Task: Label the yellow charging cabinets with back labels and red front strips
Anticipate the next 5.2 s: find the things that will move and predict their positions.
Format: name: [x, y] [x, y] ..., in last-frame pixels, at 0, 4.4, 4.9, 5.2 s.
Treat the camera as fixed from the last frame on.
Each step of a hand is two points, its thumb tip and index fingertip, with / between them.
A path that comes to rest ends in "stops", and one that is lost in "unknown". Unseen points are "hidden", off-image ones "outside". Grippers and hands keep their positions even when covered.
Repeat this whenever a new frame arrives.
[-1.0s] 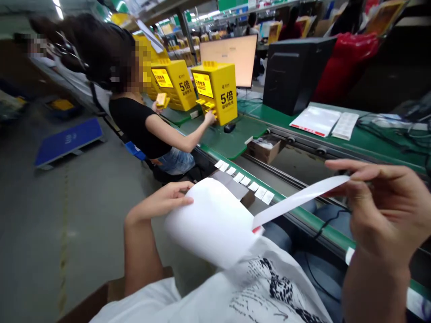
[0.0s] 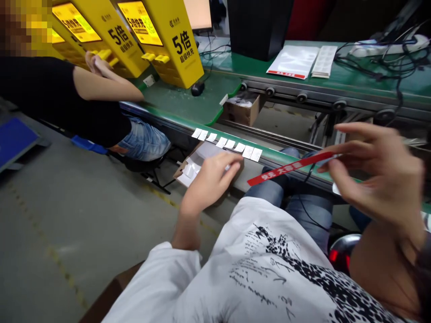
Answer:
red label strip: [291, 168] hidden [178, 139] [184, 106]
left hand: [244, 169]/[251, 163] [156, 76]/[193, 78] [166, 119]/[157, 114] [169, 82]/[151, 75]

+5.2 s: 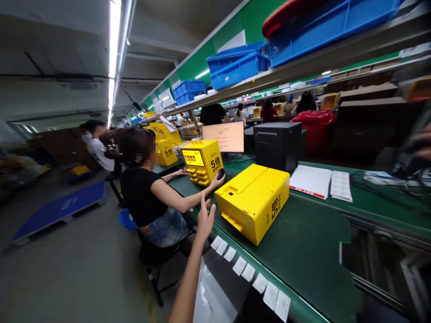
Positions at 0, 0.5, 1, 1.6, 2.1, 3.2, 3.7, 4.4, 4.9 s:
red label strip: [220, 231] [229, 198] hidden hidden [261, 196] hidden [299, 185] stops
yellow charging cabinet: [254, 202] [275, 213] [285, 213] [281, 211] [310, 221] hidden [328, 225] [347, 231] [346, 227]
black power cable: hidden [251, 185] [262, 185] [262, 185] [297, 189] [328, 196] stops
small white label: hidden hidden hidden hidden hidden hidden hidden outside [391, 250]
green conveyor pallet: [296, 247] [296, 247] [296, 247] [311, 246] [351, 265] [411, 287] stops
left hand: [214, 204]/[203, 194] [241, 201]/[223, 192] [250, 206]/[229, 197] unknown

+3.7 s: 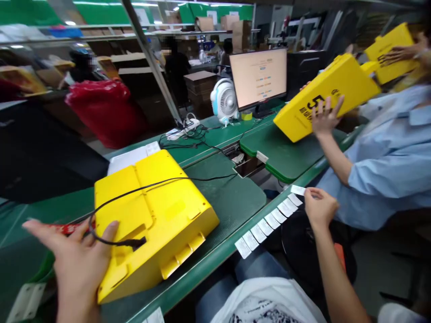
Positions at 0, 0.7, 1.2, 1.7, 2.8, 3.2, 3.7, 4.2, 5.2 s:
red label strip: [66, 230] [58, 241] [54, 239] [54, 240] [54, 240] [56, 240] [56, 242] hidden hidden
yellow charging cabinet: [152, 223] [161, 217] [159, 217] [158, 214] [159, 215] [160, 216] [161, 215] [165, 214] [171, 214]
small white label: [298, 190] [177, 216] [170, 216] [169, 216] [168, 216] [168, 217] [172, 216] [173, 215] hidden
left hand: [123, 228]/[26, 228] [118, 228]/[24, 238] [115, 231]/[26, 238] [116, 228]/[27, 238] [116, 229]/[26, 238] [116, 229]/[26, 238] [115, 230]/[28, 236] [113, 230]/[25, 238] unknown
right hand: [308, 190]/[309, 189] [175, 213]/[183, 204] [168, 213]/[174, 207] [167, 213]/[174, 206] [163, 216]/[174, 207] [163, 216]/[174, 207] [173, 213]/[174, 208] [183, 211]/[177, 205] unknown

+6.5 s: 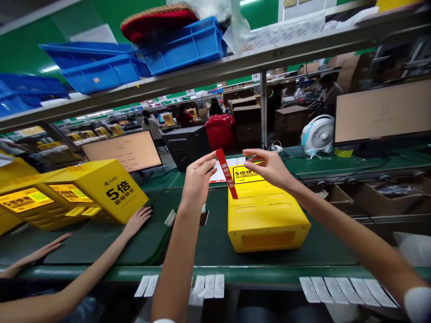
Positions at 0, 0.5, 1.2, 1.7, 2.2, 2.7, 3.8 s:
red label strip: [226, 173] [237, 180] [251, 172] [254, 176] [255, 181] stops
left hand: [215, 157]/[216, 149] [230, 168]/[229, 160] [231, 181]/[227, 179] [234, 179]/[231, 179] [234, 183]/[235, 182] stops
right hand: [245, 163]/[243, 153] [247, 156]/[246, 158] [276, 162]/[278, 163] [276, 172]/[279, 173] [274, 178]/[277, 178] stops

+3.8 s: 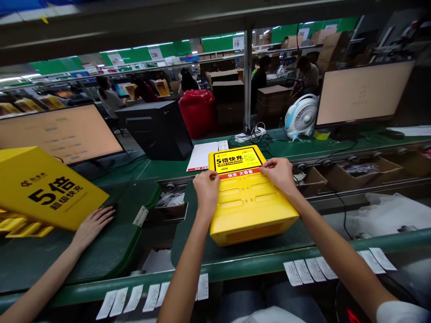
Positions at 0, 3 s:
left hand: [216, 176]/[219, 175] [295, 185]/[295, 187]
right hand: [263, 169]/[263, 169] [249, 98]/[256, 99]

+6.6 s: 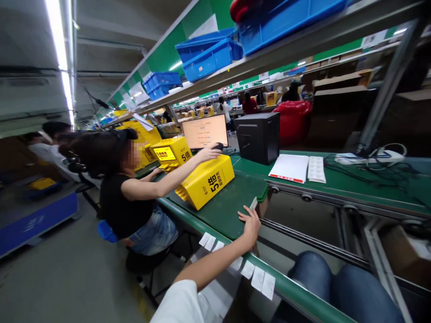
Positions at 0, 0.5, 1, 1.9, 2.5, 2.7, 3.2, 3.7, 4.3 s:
yellow charging cabinet: [205, 179] [205, 179] [205, 179] [306, 201] [314, 203] [321, 200] [314, 195] stops
black power cable: hidden [367, 178] [287, 174] [313, 192] [318, 194] [321, 192] [327, 189] [325, 192] [324, 192]
small white label: hidden [397, 113] [277, 150] [299, 166] [298, 171] [358, 182] [352, 206] stops
green conveyor pallet: [226, 199] [283, 230] [322, 239] stops
left hand: [251, 219]/[254, 209] [369, 272]/[361, 246] outside [288, 215]/[275, 195] [290, 211]/[280, 190] [319, 207]/[315, 194] [313, 205]/[312, 201] stops

